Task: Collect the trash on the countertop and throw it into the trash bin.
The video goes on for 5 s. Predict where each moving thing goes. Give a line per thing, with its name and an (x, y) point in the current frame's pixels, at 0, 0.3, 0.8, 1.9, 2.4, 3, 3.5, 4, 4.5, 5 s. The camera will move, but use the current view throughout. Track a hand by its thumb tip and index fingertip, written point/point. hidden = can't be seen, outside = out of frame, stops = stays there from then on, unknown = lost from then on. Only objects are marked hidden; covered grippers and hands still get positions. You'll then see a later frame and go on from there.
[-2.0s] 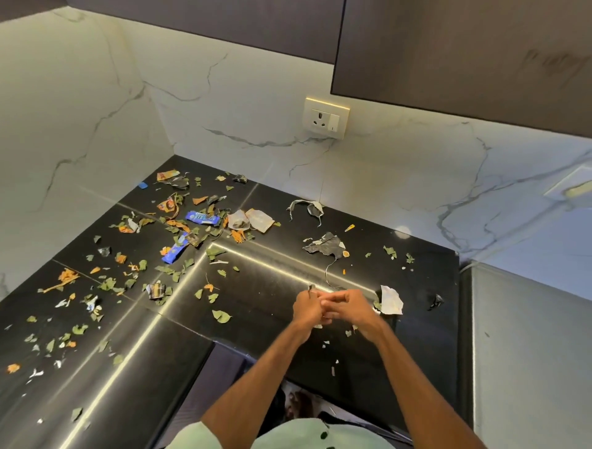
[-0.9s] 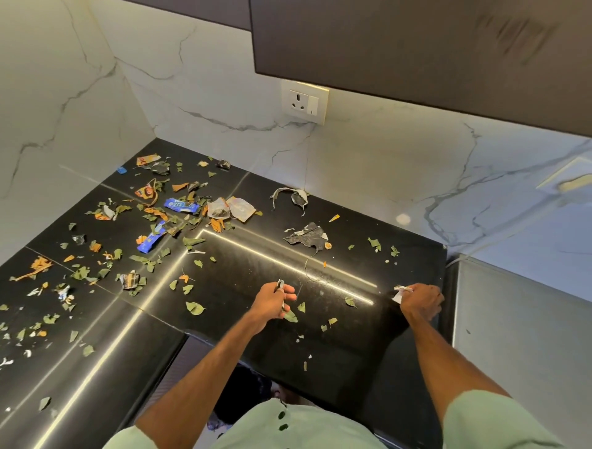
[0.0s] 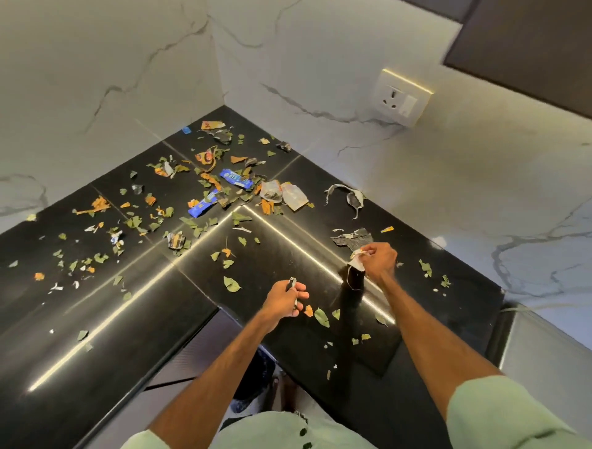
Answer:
bunch of crumpled white paper and wrappers: (357, 259) (349, 250) (338, 240) (324, 202) (293, 194) (264, 196) (261, 196) (238, 213) (222, 216) (206, 207)
bunch of paper scraps and colourful wrappers: (291, 284) (278, 273) (288, 239) (309, 204) (268, 211) (213, 226) (212, 228) (170, 218) (158, 236) (173, 242)
left hand: (293, 291)/(303, 291) (281, 278)/(287, 274) (287, 242)/(295, 238) (302, 204)/(299, 196) (264, 215)/(259, 203) (214, 233)/(207, 220) (213, 232)/(206, 220) (170, 216)/(169, 221) (167, 232)/(153, 235) (175, 243)/(169, 237)
right hand: (364, 258)/(361, 251) (354, 248)/(356, 242) (348, 244)/(344, 242) (336, 203)/(334, 199) (300, 198)/(302, 190) (272, 201)/(274, 196) (275, 202)/(275, 196) (252, 215)/(251, 202) (240, 217)/(234, 209) (219, 213)/(217, 206)

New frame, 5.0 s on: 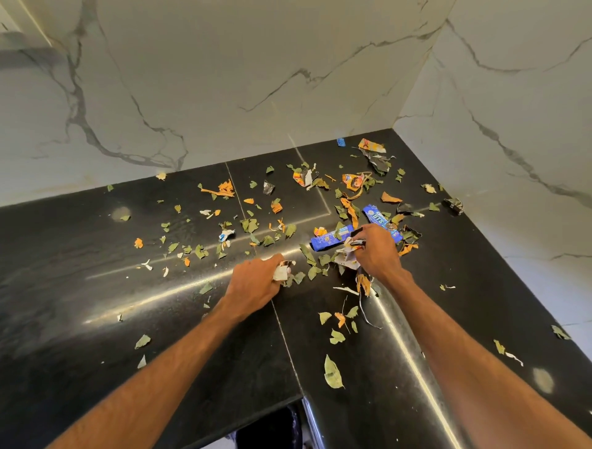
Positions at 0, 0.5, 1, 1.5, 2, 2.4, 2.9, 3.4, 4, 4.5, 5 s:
bunch of crumpled white paper and wrappers: (349, 255) (369, 246) (373, 237) (387, 221) (400, 216) (422, 208) (436, 215) (404, 173) (380, 176) stops
bunch of paper scraps and colourful wrappers: (282, 272) (335, 236) (345, 243) (336, 215) (347, 205) (353, 194) (356, 183) (359, 193) (349, 164) (372, 150) (376, 150)
blue wrapper: (331, 239) (345, 239) (344, 225) (343, 212) (352, 204) (358, 195) (358, 185) (359, 196) (352, 169) (370, 156) (372, 157)
blue wrapper: (380, 221) (376, 217) (372, 213) (383, 214) (394, 208) hidden hidden hidden hidden hidden hidden
left hand: (284, 274)/(281, 264) (319, 238)/(329, 216) (326, 238)/(330, 232) (328, 222)/(329, 210) (345, 210)/(341, 207) (349, 197)/(352, 197) (354, 187)/(354, 184) (354, 197)/(358, 190) (346, 167)/(347, 163) (366, 156)/(368, 130) (370, 158)/(367, 141)
right hand: (349, 260)/(350, 250) (362, 251)/(377, 233) (374, 243)/(379, 235) (383, 229)/(393, 211) (397, 223)/(406, 218) (421, 212)/(427, 200) (435, 222)/(445, 213) (400, 186)/(410, 166) (380, 185)/(386, 179) (386, 190)/(390, 182) (383, 189)/(389, 180)

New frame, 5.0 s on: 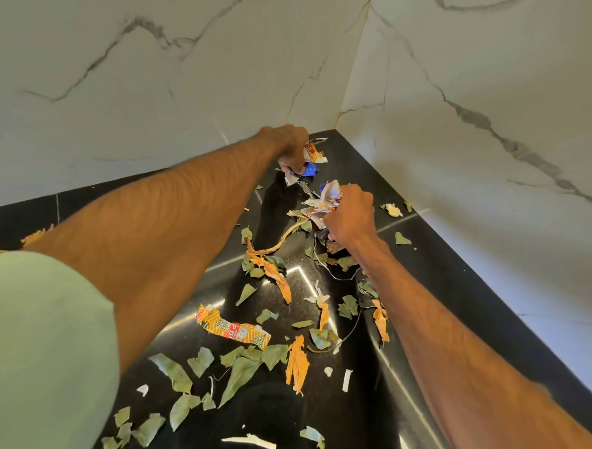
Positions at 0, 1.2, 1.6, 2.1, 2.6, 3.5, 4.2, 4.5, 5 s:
bunch of crumpled white paper and wrappers: (325, 201) (320, 210) (317, 210) (318, 210) (311, 214) hidden outside outside outside
bunch of paper scraps and colourful wrappers: (311, 158) (275, 174) (288, 175) (285, 187) (199, 203) outside outside outside outside
blue wrapper: (310, 169) (279, 184) (288, 186) (282, 197) (223, 191) outside hidden hidden hidden
left hand: (302, 170)/(297, 146) (271, 182)/(264, 162) (288, 185)/(276, 165) (273, 195)/(269, 178) (211, 216)/(205, 205) unknown
right hand: (325, 216)/(334, 200) (318, 228)/(329, 208) (320, 228)/(331, 206) (318, 225)/(330, 207) (302, 220)/(311, 203) unknown

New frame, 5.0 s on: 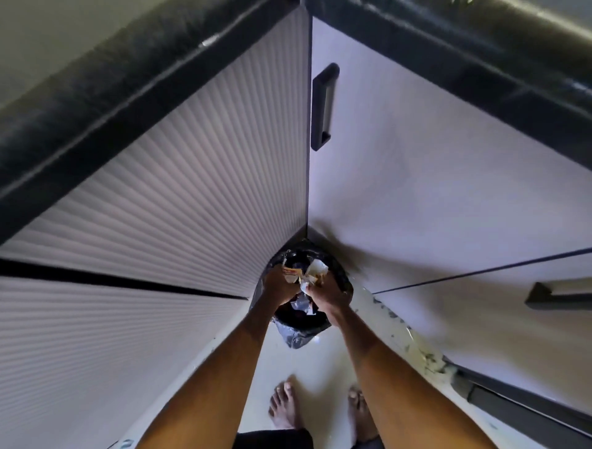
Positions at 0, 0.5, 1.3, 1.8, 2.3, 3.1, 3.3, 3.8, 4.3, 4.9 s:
bunch of crumpled white paper and wrappers: (314, 275) (302, 289) hidden hidden hidden hidden hidden hidden hidden hidden
left hand: (303, 286)/(293, 278) (296, 299)/(282, 286) (157, 247)/(192, 176) unknown
right hand: (300, 288)/(306, 284) (309, 282)/(324, 273) (316, 216)/(262, 182) unknown

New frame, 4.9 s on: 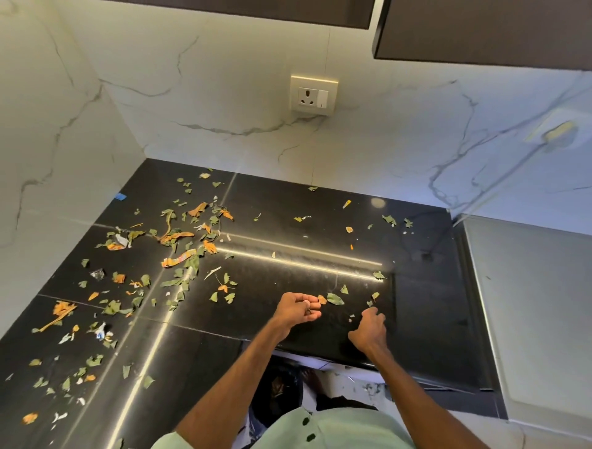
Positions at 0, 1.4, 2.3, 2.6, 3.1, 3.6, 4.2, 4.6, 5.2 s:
left hand: (306, 306)/(316, 303) (305, 312)/(306, 304) (317, 314)/(308, 283) (335, 308)/(324, 282) (330, 304)/(323, 280) (333, 306)/(323, 279) stops
right hand: (352, 337)/(367, 318) (332, 307)/(333, 288) (360, 300)/(352, 277) (348, 288)/(339, 273) (395, 236)/(409, 219) (352, 262)/(369, 244) (358, 240)/(366, 223) (341, 237)/(342, 217) (343, 217)/(344, 203)

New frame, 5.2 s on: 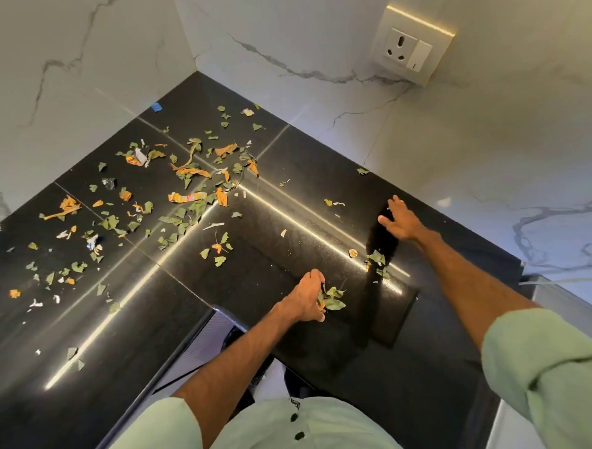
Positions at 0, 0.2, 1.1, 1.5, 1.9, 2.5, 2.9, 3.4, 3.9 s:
small pile of leaf and peel scraps: (332, 300) (332, 300) (332, 300) (332, 300) (332, 300) (332, 300) (335, 286) (329, 295) (330, 296)
left hand: (323, 319)/(323, 283) (315, 300)/(317, 282) (327, 250)/(329, 226) (316, 270)/(324, 246) (297, 270)/(307, 242) (312, 274)/(323, 257) (317, 278)/(330, 264) (309, 287)/(323, 263) (306, 314)/(319, 272)
right hand: (381, 221)/(392, 204) (360, 236)/(378, 217) (358, 197)/(358, 172) (358, 251)/(340, 240) (388, 258)/(379, 236) (392, 312)/(390, 278) (361, 292)/(350, 268) (338, 304)/(330, 277) (342, 323)/(348, 282)

